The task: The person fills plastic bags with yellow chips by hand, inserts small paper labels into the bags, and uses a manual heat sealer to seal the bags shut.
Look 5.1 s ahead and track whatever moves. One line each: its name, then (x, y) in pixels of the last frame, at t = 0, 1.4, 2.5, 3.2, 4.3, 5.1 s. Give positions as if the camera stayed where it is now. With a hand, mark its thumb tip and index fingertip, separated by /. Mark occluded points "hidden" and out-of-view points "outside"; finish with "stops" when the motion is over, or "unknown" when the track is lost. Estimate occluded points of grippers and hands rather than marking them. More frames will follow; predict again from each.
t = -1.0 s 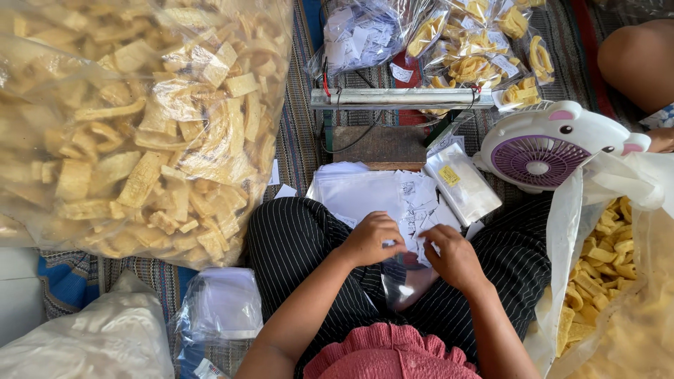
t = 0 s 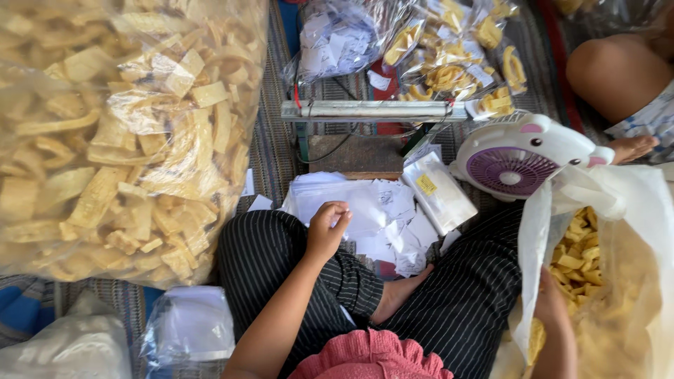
small clear plastic bag: (363, 234) (374, 226) (373, 230) (373, 228) (368, 239) (368, 261)
left hand: (349, 212)/(349, 211) (353, 213)/(351, 215) (354, 215)/(352, 215) (356, 216)/(353, 217) (361, 221)/(357, 221) (366, 237)/(362, 235)
right hand: (529, 289)/(543, 265) (545, 277)/(550, 262) (542, 276)/(548, 263) (537, 282)/(539, 271) (530, 333)/(532, 286) (543, 327)/(541, 298)

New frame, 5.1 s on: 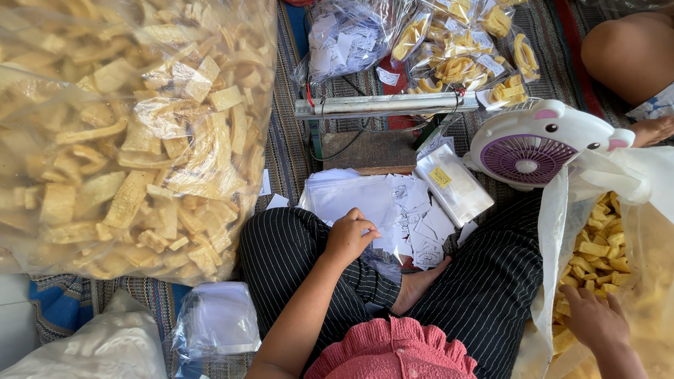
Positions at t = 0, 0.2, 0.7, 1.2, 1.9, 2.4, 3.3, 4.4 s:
small clear plastic bag: (382, 258) (383, 259) (383, 244) (381, 242) (383, 242) (387, 245) (404, 251) (402, 256)
handful of yellow chips: hidden hidden hidden hidden (590, 293) (636, 274) (422, 241) (402, 242)
left hand: (380, 234)/(375, 232) (379, 235)/(375, 235) (377, 223)/(374, 214) (376, 223)/(374, 218) (376, 225)/(374, 221) (387, 225)/(385, 220) (404, 254)/(402, 254) (407, 259)/(403, 254)
right hand: (565, 320)/(561, 291) (570, 318)/(564, 291) (575, 319)/(569, 288) (560, 316)/(559, 289) (594, 305)/(599, 280) (641, 282)/(670, 283) (413, 248)/(420, 224) (406, 254)/(401, 231)

